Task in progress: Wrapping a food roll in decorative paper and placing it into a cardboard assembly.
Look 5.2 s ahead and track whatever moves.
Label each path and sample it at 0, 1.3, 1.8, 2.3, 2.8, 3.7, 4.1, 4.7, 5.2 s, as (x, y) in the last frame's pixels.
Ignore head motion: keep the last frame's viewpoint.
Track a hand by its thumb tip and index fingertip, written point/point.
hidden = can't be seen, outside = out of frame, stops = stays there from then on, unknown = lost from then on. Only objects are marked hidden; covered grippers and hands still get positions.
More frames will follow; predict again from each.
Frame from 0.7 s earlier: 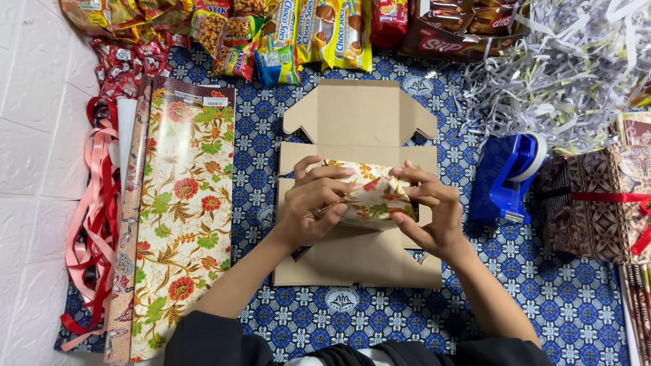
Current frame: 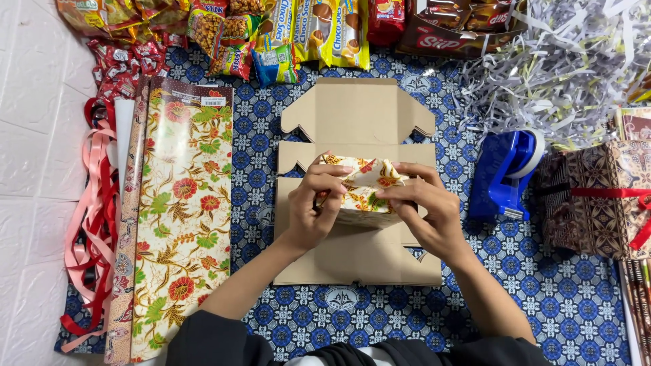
left hand: (338, 190)/(340, 193) (341, 194)/(364, 185) (336, 197)/(365, 177) (335, 199)/(368, 170) (340, 201)/(368, 167) (376, 224)/(368, 163) (375, 228)/(369, 166) (339, 228)/(330, 173) (334, 218)/(339, 195)
right hand: (394, 197)/(380, 195) (397, 197)/(381, 191) (403, 185)/(383, 173) (413, 188)/(390, 155) (407, 192)/(374, 168) (382, 220)/(376, 163) (375, 225)/(379, 166) (395, 225)/(424, 180) (396, 220)/(400, 198)

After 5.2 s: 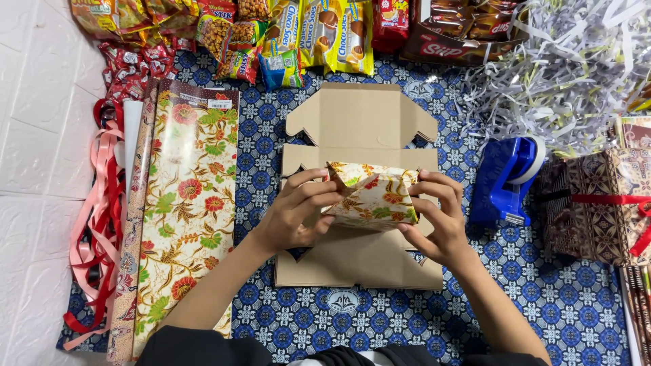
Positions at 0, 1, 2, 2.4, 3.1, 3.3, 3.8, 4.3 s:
left hand: (338, 220)/(343, 198) (350, 208)/(344, 194) (342, 195)/(352, 189) (340, 194)/(359, 189) (341, 201)/(368, 181) (342, 198)/(370, 173) (342, 199)/(373, 163) (378, 206)/(372, 156)
right hand: (399, 223)/(403, 202) (398, 213)/(424, 199) (402, 203)/(390, 206) (404, 201)/(386, 201) (413, 202)/(382, 182) (413, 201)/(383, 175) (412, 202)/(382, 170) (408, 194)/(383, 160)

